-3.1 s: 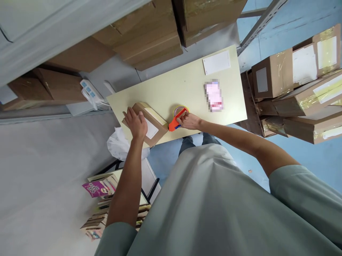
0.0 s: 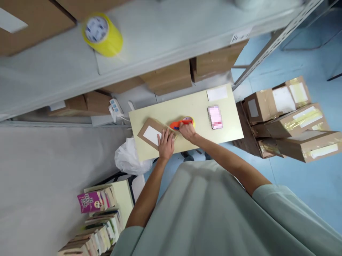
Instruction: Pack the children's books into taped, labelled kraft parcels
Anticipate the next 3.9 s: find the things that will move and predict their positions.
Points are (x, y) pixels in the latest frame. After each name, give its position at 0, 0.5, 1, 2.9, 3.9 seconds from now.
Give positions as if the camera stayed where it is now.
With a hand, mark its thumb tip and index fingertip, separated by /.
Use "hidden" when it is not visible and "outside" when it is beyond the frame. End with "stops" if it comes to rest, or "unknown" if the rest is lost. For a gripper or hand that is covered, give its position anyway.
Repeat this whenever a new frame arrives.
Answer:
small kraft cardboard parcel: (156, 134) (154, 144) (154, 144) (161, 134) (164, 135)
orange and blue tape dispenser: (182, 124) (196, 79) (185, 8) (186, 16) (186, 16)
left hand: (173, 139)/(174, 133) (188, 100)/(190, 100) (153, 79)/(165, 73) (150, 134)/(155, 135) (146, 131)/(153, 138)
right hand: (182, 128)/(181, 127) (190, 90)/(197, 83) (189, 27)/(187, 19) (185, 131)/(182, 133) (180, 132)/(183, 133)

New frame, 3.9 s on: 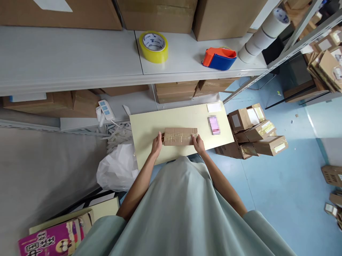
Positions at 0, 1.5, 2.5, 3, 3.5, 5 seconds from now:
small kraft cardboard parcel: (180, 137) (189, 126) stops
white adhesive shipping label: (214, 107) (214, 107) (213, 104) (204, 104) (200, 106) (221, 119)
left hand: (162, 132)/(165, 140) (208, 116)/(205, 110) (210, 109)/(208, 106) (198, 102)/(196, 105) (196, 105)/(195, 108) (217, 117)/(211, 120)
right hand: (192, 135)/(192, 136) (220, 110)/(219, 109) (221, 102)/(218, 107) (211, 103)/(212, 106) (205, 102)/(208, 107) (231, 114)/(228, 120)

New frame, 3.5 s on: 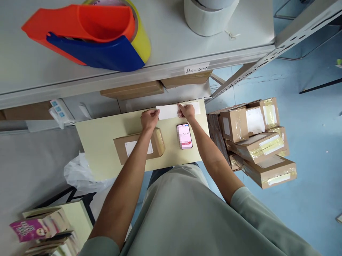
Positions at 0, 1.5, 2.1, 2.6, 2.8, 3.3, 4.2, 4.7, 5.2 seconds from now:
white adhesive shipping label: (167, 112) (168, 154) (189, 183) (185, 196) (185, 198) (188, 200) (184, 193) (185, 189) (187, 182)
left hand: (158, 110)/(159, 114) (155, 157)/(156, 153) (162, 200)/(170, 184) (165, 224)/(166, 210) (165, 227)/(166, 214) (167, 231)/(169, 219) (162, 229)/(166, 215) (164, 222)/(166, 210) (169, 210)/(172, 205)
right hand: (177, 103)/(180, 112) (181, 153)/(185, 152) (211, 186)/(206, 180) (206, 192)/(202, 185) (206, 194)/(202, 186) (210, 197)/(206, 189) (206, 186)/(202, 180) (208, 182)/(203, 176) (209, 173)/(202, 168)

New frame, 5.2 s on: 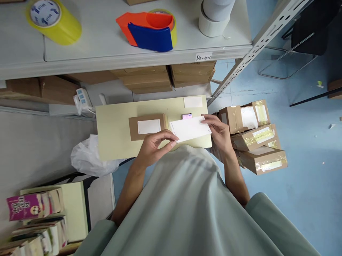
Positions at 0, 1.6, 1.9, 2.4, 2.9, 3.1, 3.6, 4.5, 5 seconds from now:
white adhesive shipping label: (190, 129) (164, 141) (132, 143) (86, 143) (84, 147) (85, 144) (113, 139) (137, 135) (148, 133)
white label backing paper: hidden hidden (117, 145) (85, 145) outside (3, 147) hidden hidden hidden
left hand: (176, 142)/(178, 142) (153, 148)/(154, 147) (129, 150)/(131, 151) (84, 148)/(89, 147) (38, 125)/(41, 122) (67, 125)/(70, 122) (108, 140)/(107, 140) (121, 136)/(127, 138) (136, 133)/(138, 135)
right hand: (207, 124)/(202, 123) (176, 138)/(176, 141) (138, 144)/(140, 147) (93, 147)/(101, 149) (84, 153)/(95, 154) (88, 148)/(96, 150) (110, 149)/(109, 149) (152, 135)/(155, 139) (159, 134)/(162, 137)

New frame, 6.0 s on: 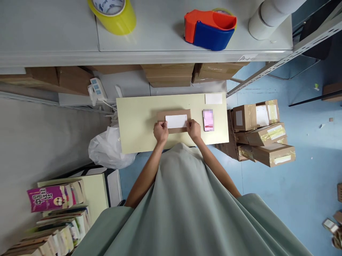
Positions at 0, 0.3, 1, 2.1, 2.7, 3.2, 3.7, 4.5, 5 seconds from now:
small kraft cardboard parcel: (175, 121) (175, 121) (175, 121) (176, 122) (176, 121) (184, 138) (224, 165) (325, 189) outside
white adhesive shipping label: (176, 122) (176, 122) (175, 122) (182, 121) (182, 121) (189, 140) (231, 168) (317, 156) outside
left hand: (166, 122)/(166, 124) (166, 121)/(166, 124) (168, 126)/(165, 123) (168, 127)/(161, 119) (167, 127)/(158, 119) (175, 144)/(170, 143) (207, 167)/(202, 163) (303, 188)/(295, 182) outside/(334, 151)

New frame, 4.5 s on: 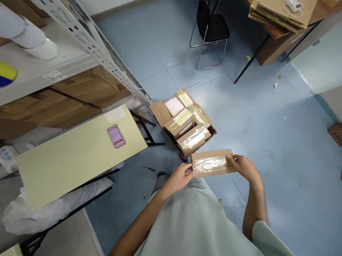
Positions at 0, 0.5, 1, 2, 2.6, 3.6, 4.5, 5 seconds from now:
small kraft cardboard parcel: (214, 163) (213, 106) (167, 90) (173, 99) (156, 107) hidden hidden hidden
white adhesive shipping label: (169, 134) (212, 94) (163, 80) (174, 98) (159, 103) hidden hidden hidden
left hand: (196, 171)/(197, 166) (197, 130)/(194, 119) (162, 101)/(158, 96) (166, 119)/(163, 113) (133, 163)/(136, 163) outside outside outside
right hand: (226, 157)/(232, 166) (230, 108)/(229, 108) (181, 93)/(182, 92) (187, 99)/(189, 102) (155, 136)/(158, 127) outside outside outside

